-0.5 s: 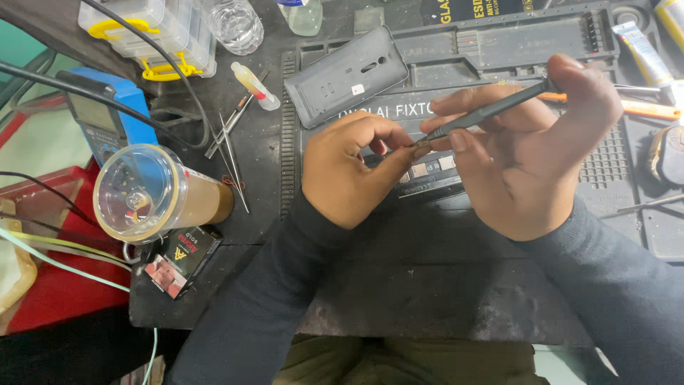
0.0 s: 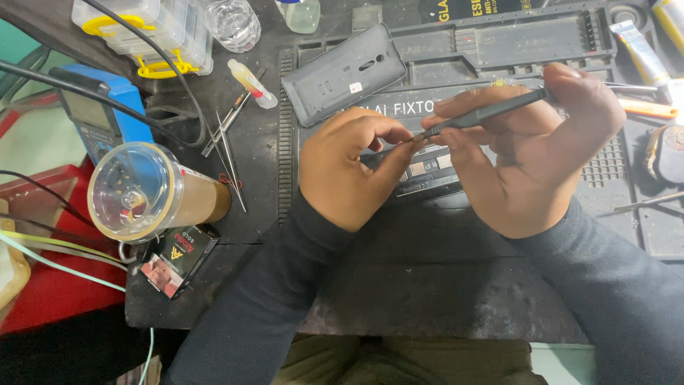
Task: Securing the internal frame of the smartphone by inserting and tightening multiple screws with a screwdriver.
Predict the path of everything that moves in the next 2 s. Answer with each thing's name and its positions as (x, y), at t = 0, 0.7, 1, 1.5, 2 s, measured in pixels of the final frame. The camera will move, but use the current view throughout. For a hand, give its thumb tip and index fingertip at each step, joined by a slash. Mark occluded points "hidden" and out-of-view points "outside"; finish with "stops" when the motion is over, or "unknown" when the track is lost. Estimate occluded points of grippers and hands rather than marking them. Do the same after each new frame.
dark precision screwdriver: (484, 112) (518, 88) (501, 82) (491, 90) (491, 93)
left hand: (420, 141)/(405, 142) (439, 181)/(415, 135) (444, 182)/(425, 138) (447, 185)/(432, 139) (450, 186)/(433, 138)
right hand: (454, 123)/(540, 90) (505, 103)/(573, 40) (485, 102)/(535, 49) (476, 108)/(524, 58) (475, 112)/(519, 62)

